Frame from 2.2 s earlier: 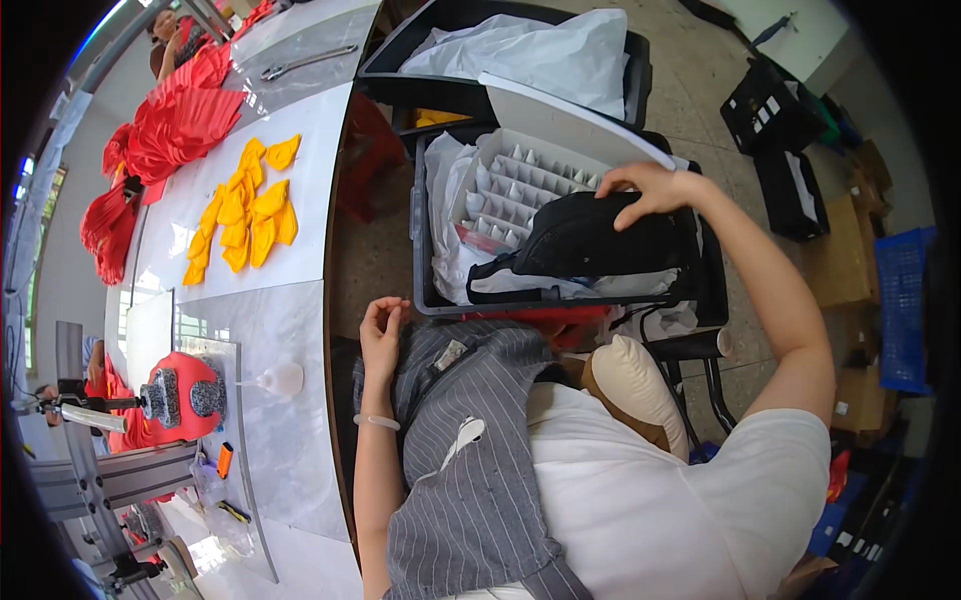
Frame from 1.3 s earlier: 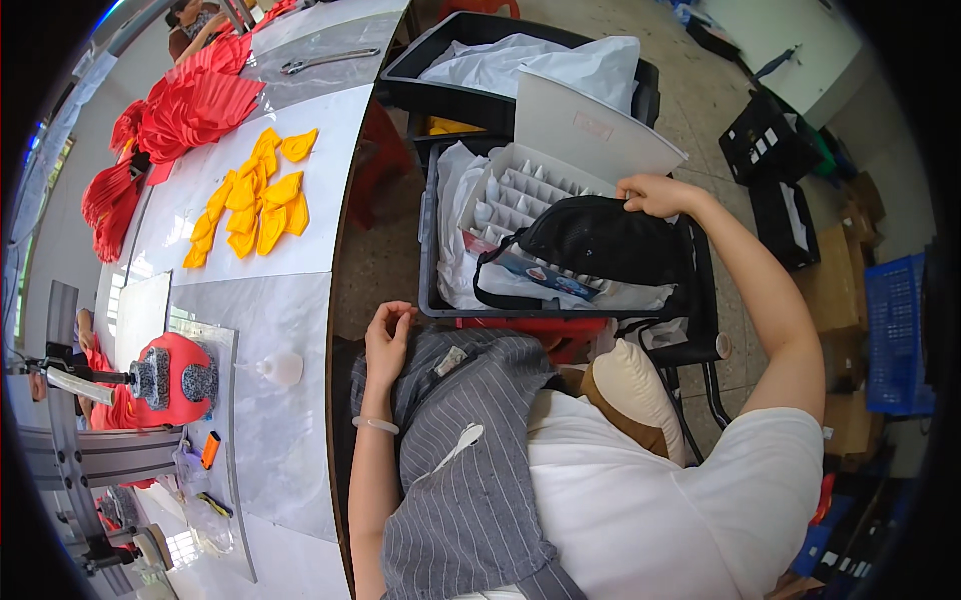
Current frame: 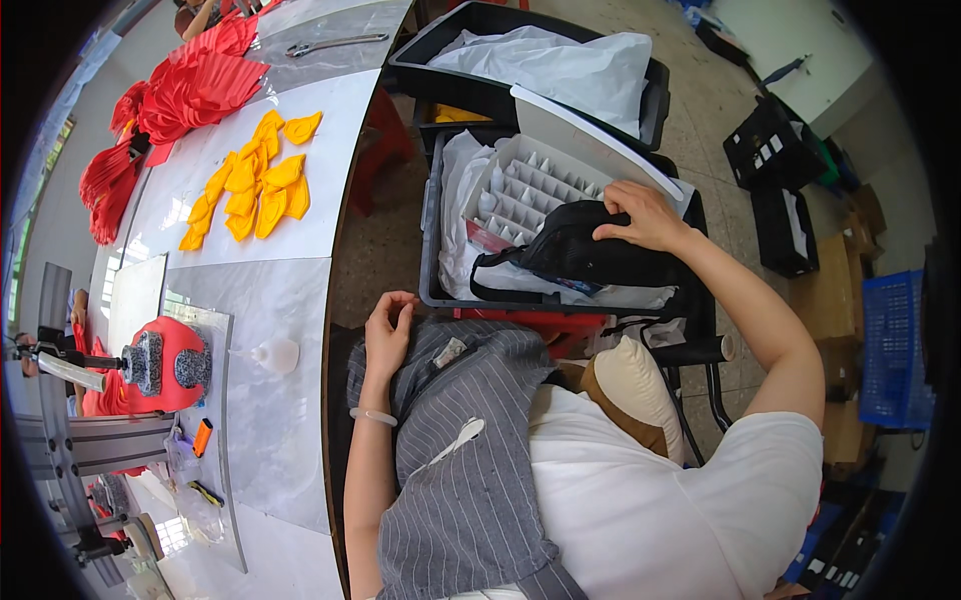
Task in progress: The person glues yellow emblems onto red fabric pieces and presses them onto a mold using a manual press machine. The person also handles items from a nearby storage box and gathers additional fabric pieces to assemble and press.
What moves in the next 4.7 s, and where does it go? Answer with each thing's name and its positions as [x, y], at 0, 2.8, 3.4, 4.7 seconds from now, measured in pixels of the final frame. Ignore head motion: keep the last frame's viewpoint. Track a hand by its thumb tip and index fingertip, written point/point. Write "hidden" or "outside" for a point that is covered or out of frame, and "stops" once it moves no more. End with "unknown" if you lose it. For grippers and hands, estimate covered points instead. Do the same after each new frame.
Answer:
black mesh pouch bag: [601, 247] [595, 242] [623, 234] [686, 235]
left hand: [408, 306]/[411, 299] [411, 311]/[411, 302] [416, 308]/[416, 300] [431, 293]/[423, 279]
right hand: [598, 236]/[623, 210] [588, 205]/[612, 204] [609, 192]/[638, 198] [670, 194]/[680, 208]

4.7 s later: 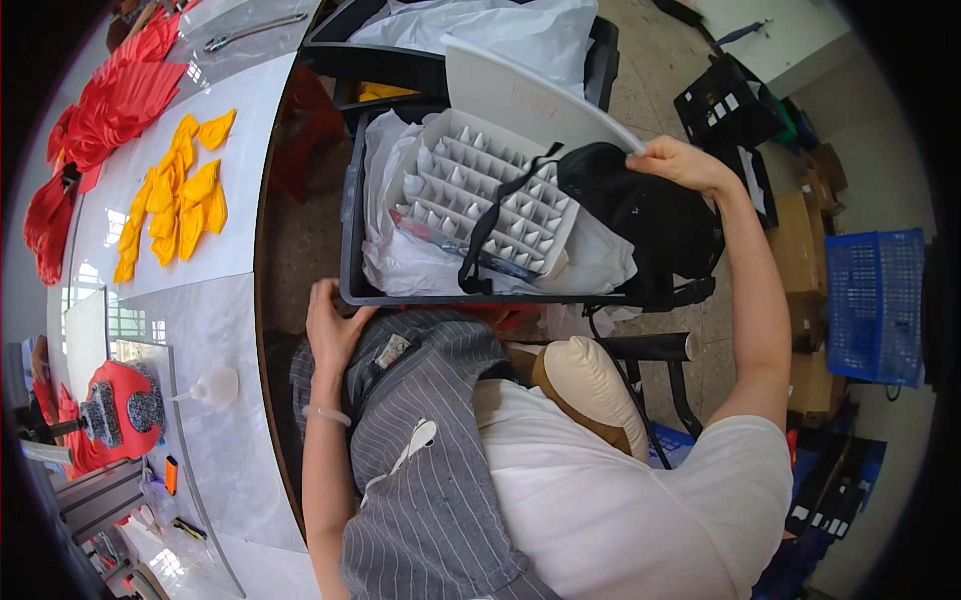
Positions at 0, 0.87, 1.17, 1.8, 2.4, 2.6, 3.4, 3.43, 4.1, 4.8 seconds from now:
black mesh pouch bag: [643, 213] [663, 206] [514, 189] [335, 271] [322, 274] [320, 273] [325, 265] [327, 263] [365, 236] [381, 211]
left hand: [357, 299]/[346, 285] [389, 297]/[380, 290] [377, 311]/[370, 304] [328, 336]/[326, 315] [343, 339]/[324, 303] [342, 336]/[324, 302] [375, 303]/[316, 277] [376, 297]/[316, 274] [373, 285]/[337, 247] [369, 272]/[355, 232]
right hand: [624, 167]/[635, 182] [648, 160]/[682, 171] [495, 117]/[541, 135] [302, 219]/[312, 233] [302, 214]/[328, 233] [301, 220]/[336, 227] [295, 222]/[321, 220] [300, 215]/[325, 211] [412, 109]/[416, 100] [405, 145]/[423, 150]

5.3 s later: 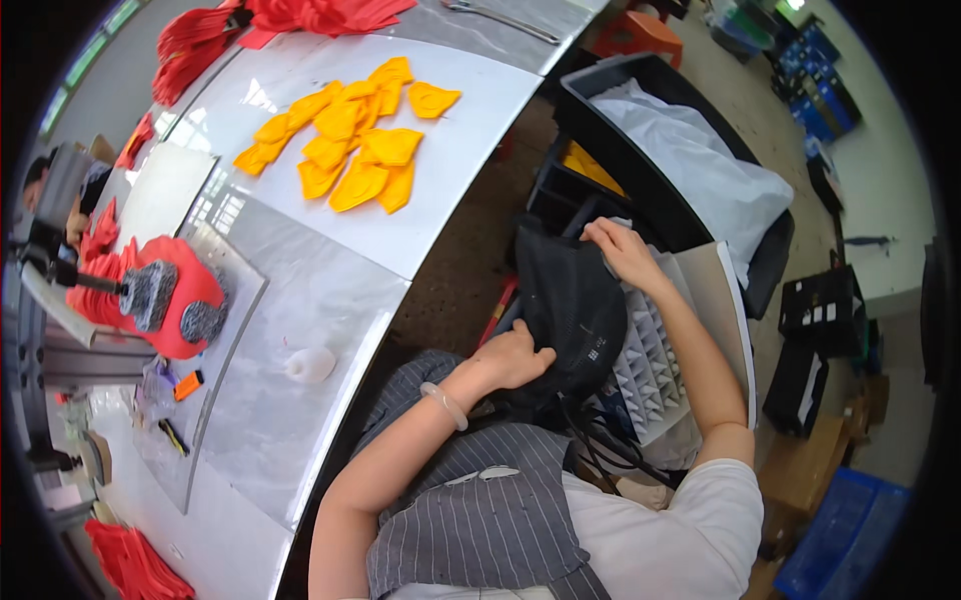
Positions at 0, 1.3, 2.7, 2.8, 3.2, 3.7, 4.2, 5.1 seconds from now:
left hand: [549, 351]/[509, 325] outside/[327, 587] unknown
right hand: [593, 227]/[596, 234] [401, 523]/[375, 505] outside/[304, 599] outside/[304, 599] outside/[302, 597] outside/[302, 597] outside/[298, 597] outside/[289, 599]

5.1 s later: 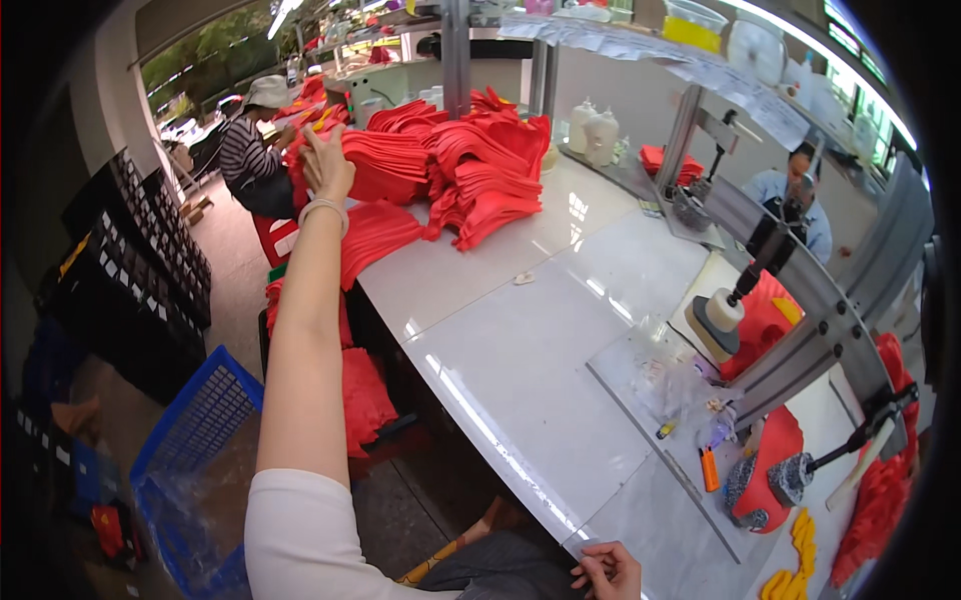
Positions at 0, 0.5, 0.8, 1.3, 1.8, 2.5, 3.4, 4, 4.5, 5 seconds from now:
stack of red fabric pieces: [369, 162] [482, 289] [557, 523] [581, 559] outside [714, 586] [707, 579] [706, 598] [706, 592] [710, 571]
small white glue bottle: hidden hidden hidden outside outside outside outside outside outside [722, 589]
left hand: [340, 164]/[343, 126] [437, 327]/[450, 274] [494, 545]/[517, 542] [460, 553]/[441, 510] outside/[637, 527] [641, 594]/[659, 541] outside/[680, 569] [636, 599]/[651, 563] [632, 596]/[647, 562] unknown
right hand: [587, 558]/[586, 550] [583, 587]/[584, 575] [537, 583]/[534, 543] [555, 564]/[556, 528] outside/[694, 573] outside outside outside outside [723, 592]/[735, 577]

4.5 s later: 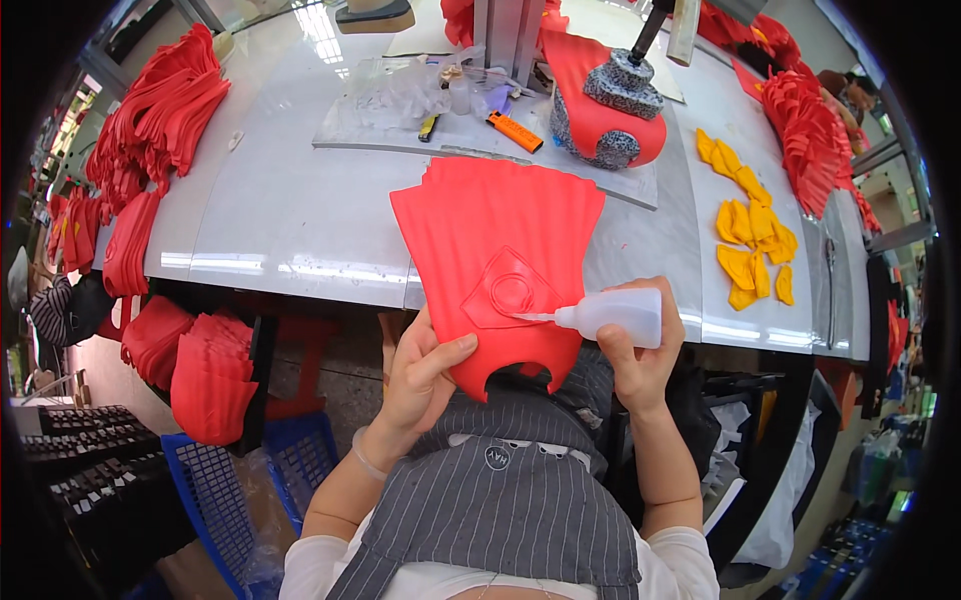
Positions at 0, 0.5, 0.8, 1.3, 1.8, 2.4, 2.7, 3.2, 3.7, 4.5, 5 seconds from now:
stack of red fabric pieces: [502, 270] [507, 265] [511, 262] [512, 264] [488, 280] [479, 234] [479, 231] [479, 232] [460, 198] [522, 269] [522, 269]
red fabric piece: [499, 277] [509, 267] [514, 262] [525, 265] [470, 299] [434, 305] [436, 304] [435, 305] [460, 302] [512, 269] [549, 271]
small white glue bottle: [617, 316] [640, 262] [618, 266] stops
yellow emblem: [758, 274] [758, 274] [758, 274] [753, 259] [701, 274] [521, 329] [523, 331] [531, 331] [523, 331] [517, 319] [533, 309]
right hand: [600, 329]/[611, 301] [633, 264]/[640, 238] [614, 275]/[624, 240] [739, 266]/[745, 245] [696, 299]/[732, 272] [485, 343]/[485, 307] [479, 343]/[478, 306] [487, 337]/[483, 305] [534, 348]/[564, 298] [562, 330]/[572, 265] [593, 360]/[591, 281]

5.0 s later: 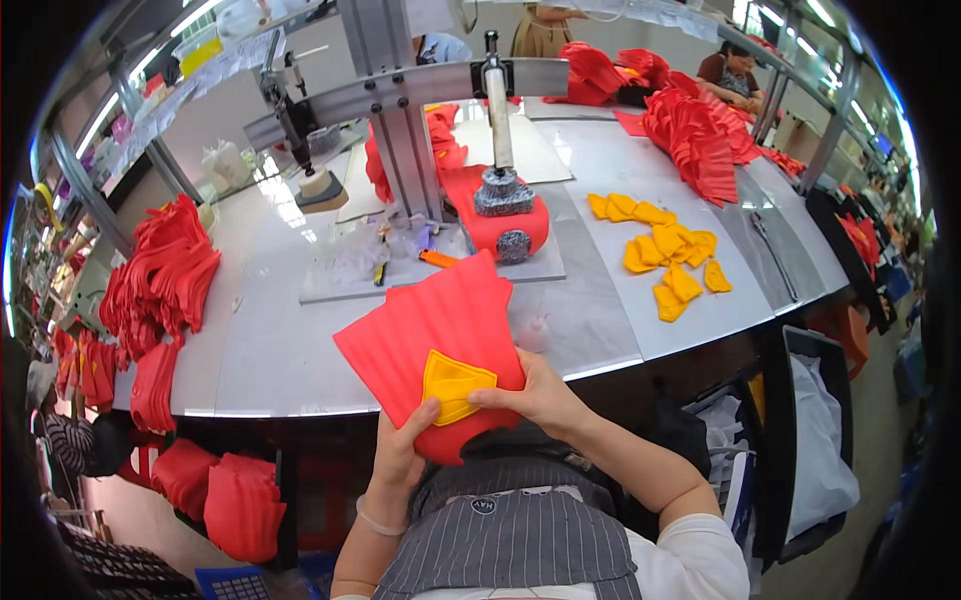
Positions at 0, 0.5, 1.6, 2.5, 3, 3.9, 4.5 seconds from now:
red fabric piece: [438, 357] [451, 324] [421, 255] [477, 229] [509, 218] [502, 219] [500, 228]
yellow emblem: [455, 387] [459, 355] [416, 250] [476, 229] [513, 215] [504, 205] hidden
red fabric piece with yellow emblem: [502, 223] [502, 223] [503, 215] [559, 156] [539, 146] [539, 146] hidden
press lever with white handle: [500, 120] [500, 120] [500, 120] [500, 120] hidden hidden [518, 110]
left hand: [433, 401]/[426, 368] [432, 369]/[430, 333] [388, 251]/[401, 245] [454, 222]/[453, 218] [497, 209]/[494, 201] [487, 196]/[458, 200] [442, 146]/[454, 156]
right hand: [475, 399]/[469, 355] [482, 359]/[477, 320] [535, 189]/[543, 196] [581, 155]/[596, 161] [546, 218]/[540, 218] [575, 69]/[582, 63] [474, 108]/[475, 85]

